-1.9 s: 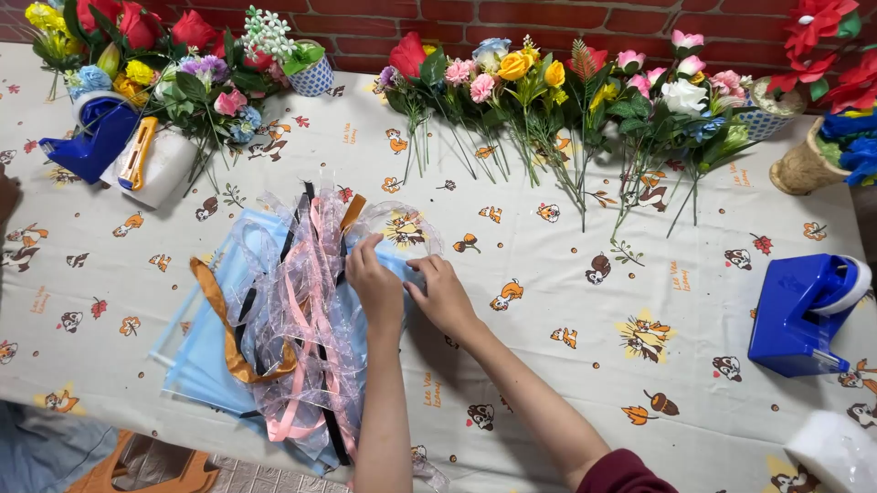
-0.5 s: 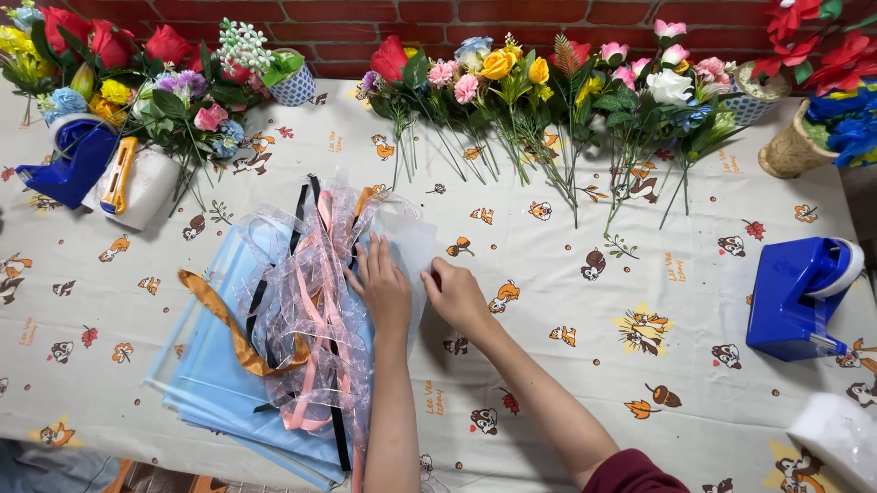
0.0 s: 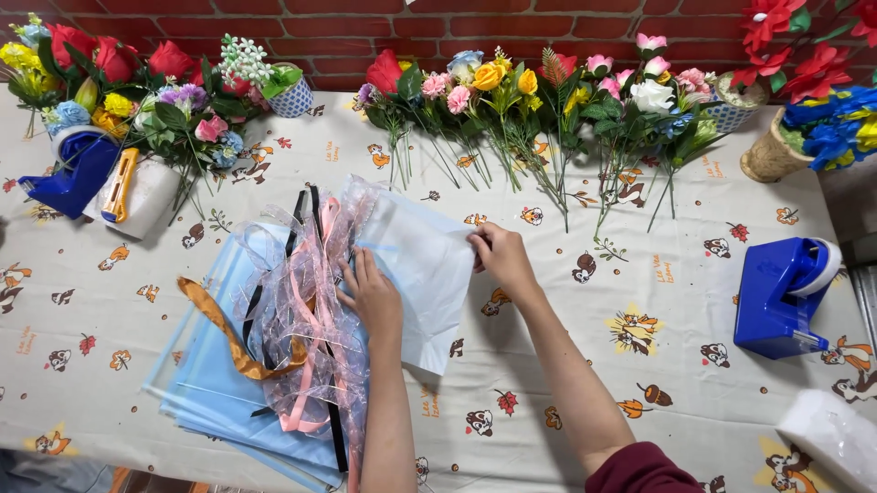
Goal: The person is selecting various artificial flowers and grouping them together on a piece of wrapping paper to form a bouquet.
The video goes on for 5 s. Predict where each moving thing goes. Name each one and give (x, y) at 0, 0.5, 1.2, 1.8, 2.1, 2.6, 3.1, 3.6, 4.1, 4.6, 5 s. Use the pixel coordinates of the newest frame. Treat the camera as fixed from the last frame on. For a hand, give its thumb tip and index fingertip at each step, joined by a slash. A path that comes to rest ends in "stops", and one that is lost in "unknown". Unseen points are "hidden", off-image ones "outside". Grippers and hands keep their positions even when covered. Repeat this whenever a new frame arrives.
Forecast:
translucent white wrapping sheet: (418, 278) (478, 274) (536, 323) (540, 320) (544, 330) stops
left hand: (378, 277)/(368, 251) (381, 276)/(372, 255) (506, 266)/(498, 249) (561, 271)/(562, 235) (559, 274)/(563, 238) unknown
right hand: (472, 238)/(469, 242) (566, 257)/(565, 263) (629, 262)/(638, 249) (561, 252)/(560, 229) (561, 253)/(561, 231) (563, 214)/(573, 208) (579, 206)/(594, 189) (557, 259)/(551, 233) (557, 257)/(553, 229) (556, 257)/(551, 229) (558, 255)/(550, 236)

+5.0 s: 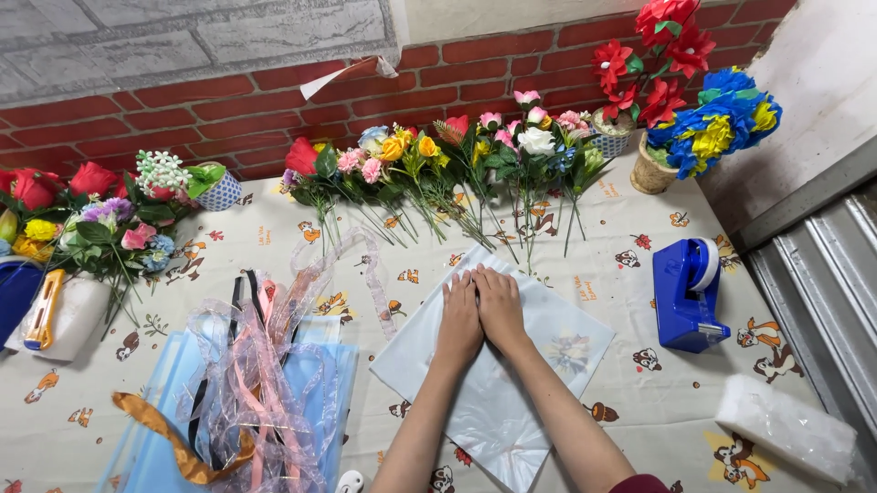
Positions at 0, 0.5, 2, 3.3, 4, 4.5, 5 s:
long-stemmed red rose: (456, 148) (456, 148) (485, 117) (460, 148) (486, 217) (488, 217) (481, 224)
left hand: (473, 308)/(476, 283) (457, 292)/(471, 285) (454, 274)/(466, 264) (475, 269)/(475, 272) (507, 331)/(497, 326) (525, 324)/(513, 321) (512, 274)/(517, 278)
right hand: (483, 291)/(473, 274) (503, 264)/(480, 268) (501, 230)/(499, 219) (469, 256)/(467, 252) (504, 236)/(509, 236) (500, 238)/(502, 234) (495, 247)/(498, 239)

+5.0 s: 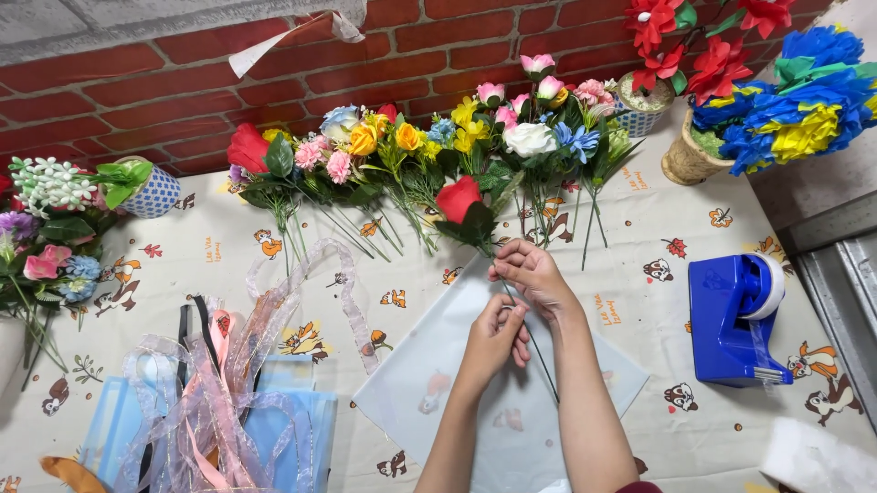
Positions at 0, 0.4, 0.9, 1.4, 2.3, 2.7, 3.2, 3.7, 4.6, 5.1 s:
long-stemmed red rose: (478, 236) (481, 248) (485, 233) (418, 217) (361, 244) (356, 248) (361, 245) (367, 244) (372, 240) (364, 245)
left hand: (519, 306)/(526, 309) (523, 321)/(527, 337) (523, 309)/(531, 329) (452, 288)/(473, 285) (429, 300)/(445, 291) (426, 300)/(441, 291) (429, 298)/(444, 290) stops
right hand: (497, 266)/(500, 254) (490, 268)/(489, 266) (502, 248)/(495, 247) (510, 240)/(500, 238) (490, 251)/(488, 241) (500, 245)/(496, 238) (465, 273)/(465, 258) (474, 264)/(466, 253) (506, 244)/(496, 227) (468, 264)/(468, 243)

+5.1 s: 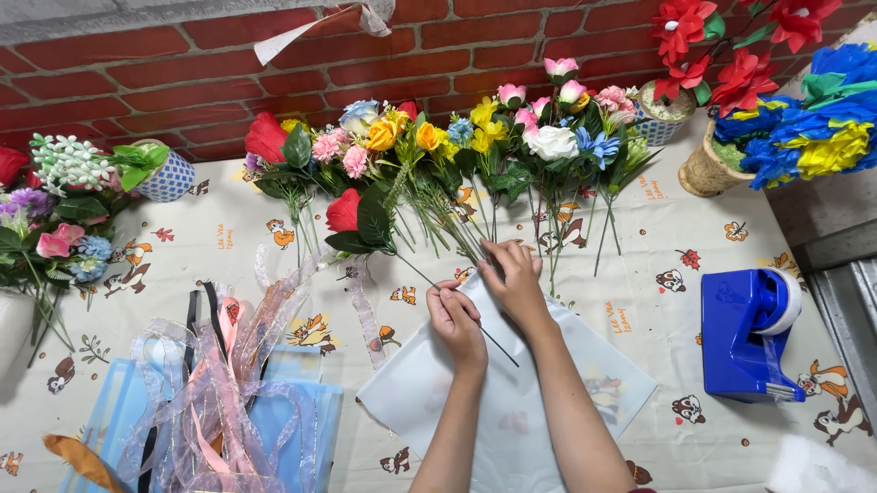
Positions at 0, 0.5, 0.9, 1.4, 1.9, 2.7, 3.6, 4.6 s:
long-stemmed red rose: (377, 240) (367, 257) (358, 256) (315, 257) (350, 225) (347, 223) (489, 203) (494, 203)
yellow-orange rose sprig: (399, 152) (399, 152) (399, 152) (399, 144) (420, 182) (362, 217) (459, 220) (465, 220)
left hand: (442, 292)/(457, 286) (431, 307)/(444, 301) (419, 309)/(434, 303) (389, 304)/(406, 301) (408, 289)/(421, 273) (407, 286)/(422, 273) (475, 293)/(484, 307) (482, 292)/(491, 297)
right hand: (479, 264)/(480, 243) (494, 257)/(491, 241) (475, 268)/(464, 257) (428, 230)/(433, 230) (464, 285)/(465, 276) (438, 305)/(435, 304) (471, 279)/(468, 263) (476, 272)/(466, 259)

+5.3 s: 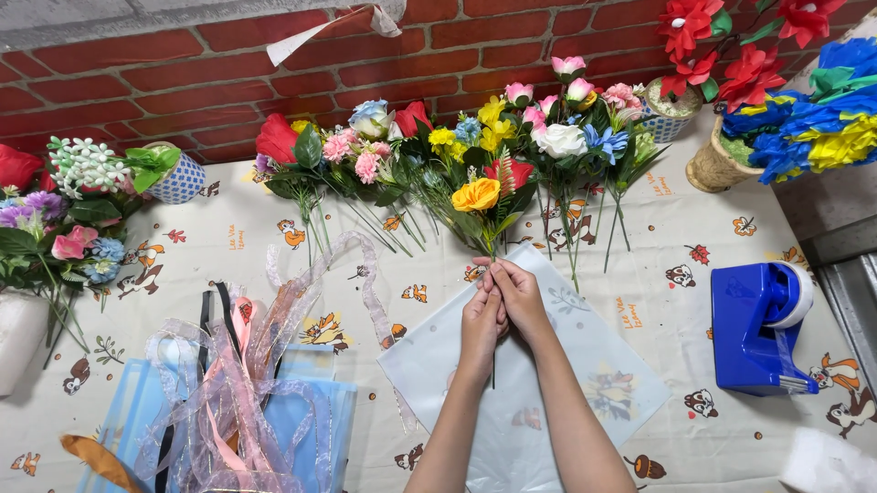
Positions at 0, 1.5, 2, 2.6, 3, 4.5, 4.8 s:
long-stemmed red rose: (506, 200) (521, 205) (532, 202) (488, 218) (498, 214) (493, 214) (514, 220)
yellow-orange rose sprig: (480, 215) (498, 216) (534, 212) (504, 220) (510, 224) (508, 223) (535, 231)
left hand: (496, 285)/(502, 298) (500, 293)/(513, 287) (515, 295)/(528, 303) (509, 298)/(513, 284) (503, 290)/(516, 295) (502, 289)/(517, 291) (518, 298)/(534, 308)
right hand: (492, 265)/(478, 255) (501, 264)/(509, 248) (521, 253)/(517, 250) (504, 259)/(497, 264) (502, 261)/(497, 265) (501, 266)/(503, 266) (521, 266)/(518, 276)

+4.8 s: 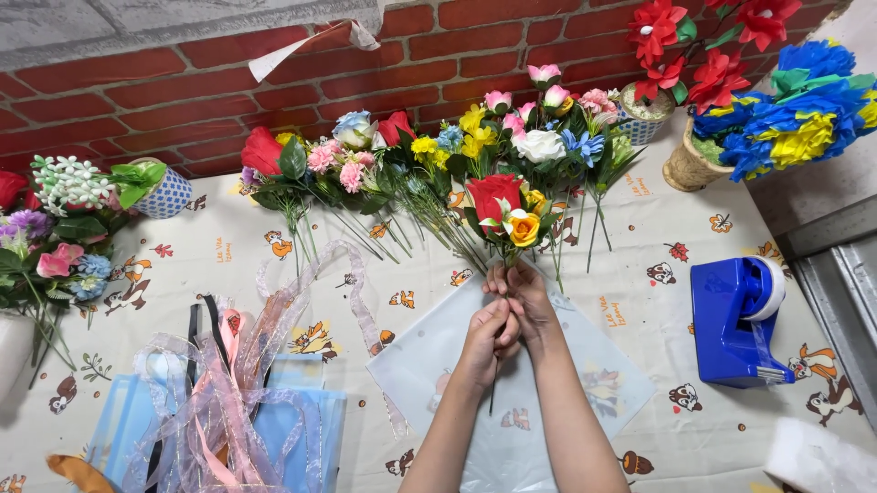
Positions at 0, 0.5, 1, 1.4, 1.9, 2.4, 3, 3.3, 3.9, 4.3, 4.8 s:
long-stemmed red rose: (499, 223) (512, 217) (375, 218) (381, 221) (389, 209) (406, 207) (400, 209) (436, 199) (445, 210) (450, 206) (444, 215)
yellow-orange rose sprig: (519, 233) (530, 230) (396, 219) (398, 218) (406, 209) (421, 209) (415, 209) (429, 213) (460, 215) stops
yellow carnation stem: (478, 151) (478, 151) (478, 151) (478, 151) (477, 152) (488, 216) (499, 207) (475, 210) (494, 213) stops
left hand: (505, 299)/(521, 308) (504, 301)/(519, 299) (429, 284)/(437, 280) (431, 283)/(441, 276) (435, 280)/(448, 276) (445, 282)/(460, 271) (432, 281)/(450, 277) (443, 280)/(460, 269) (463, 285)/(465, 273) (462, 289)/(466, 279) (459, 290)/(467, 281)
right hand: (507, 268)/(504, 278) (515, 268)/(503, 272) (504, 264)/(485, 260) (471, 205)/(462, 197) (465, 206)/(465, 202) (470, 280)/(473, 275) (478, 270)/(477, 268) (468, 271)/(470, 270) (471, 269)/(469, 267) (468, 271)/(467, 267) (465, 271)/(462, 263)

